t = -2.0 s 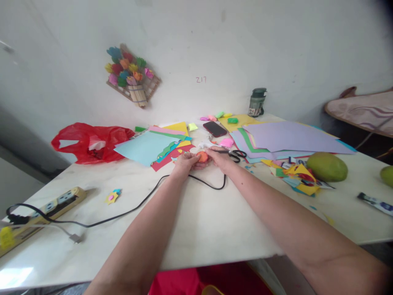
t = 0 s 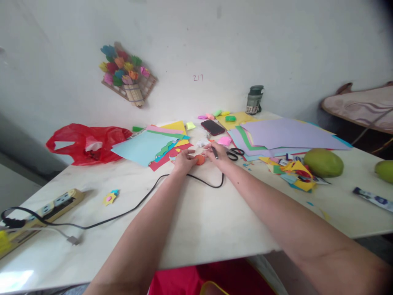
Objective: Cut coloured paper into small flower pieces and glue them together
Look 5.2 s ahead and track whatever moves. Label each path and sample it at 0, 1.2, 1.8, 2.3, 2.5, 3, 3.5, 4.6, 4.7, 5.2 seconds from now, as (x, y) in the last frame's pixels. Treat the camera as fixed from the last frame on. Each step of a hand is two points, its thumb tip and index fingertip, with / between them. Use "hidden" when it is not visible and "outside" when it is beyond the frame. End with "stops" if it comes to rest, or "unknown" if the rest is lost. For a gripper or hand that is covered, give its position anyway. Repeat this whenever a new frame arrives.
black pen: (215, 152) (215, 151) (213, 152) (225, 144) (223, 146) (221, 144) (219, 150) stops
right hand: (204, 152)/(205, 149) (200, 152)/(204, 148) (199, 151)/(203, 148) (209, 137)/(205, 142) (204, 145)/(204, 146) (201, 145)/(201, 147) (201, 148)/(202, 145) (200, 153)/(201, 148) (200, 153)/(200, 148) (202, 150)/(201, 147)

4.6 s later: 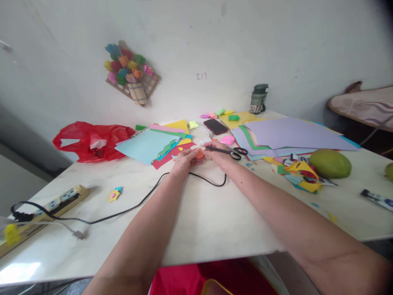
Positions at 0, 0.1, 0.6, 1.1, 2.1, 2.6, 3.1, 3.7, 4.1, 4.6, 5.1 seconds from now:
black pen: (220, 150) (220, 150) (220, 150) (223, 141) stops
right hand: (203, 152)/(203, 147) (203, 152)/(203, 147) (205, 149)/(204, 146) (205, 143)/(205, 147) stops

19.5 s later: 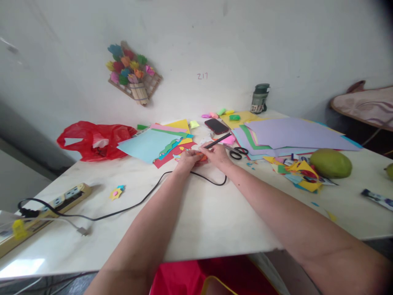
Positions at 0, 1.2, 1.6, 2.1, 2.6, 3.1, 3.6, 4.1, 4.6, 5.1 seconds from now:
right hand: (199, 148)/(200, 149) (202, 146)/(202, 148) (203, 144)/(204, 146) (207, 143)/(204, 143) (204, 142)/(204, 147) (200, 145)/(201, 149) (200, 147)/(200, 149) (200, 147)/(200, 150) (201, 146)/(201, 149) (205, 143)/(202, 143)

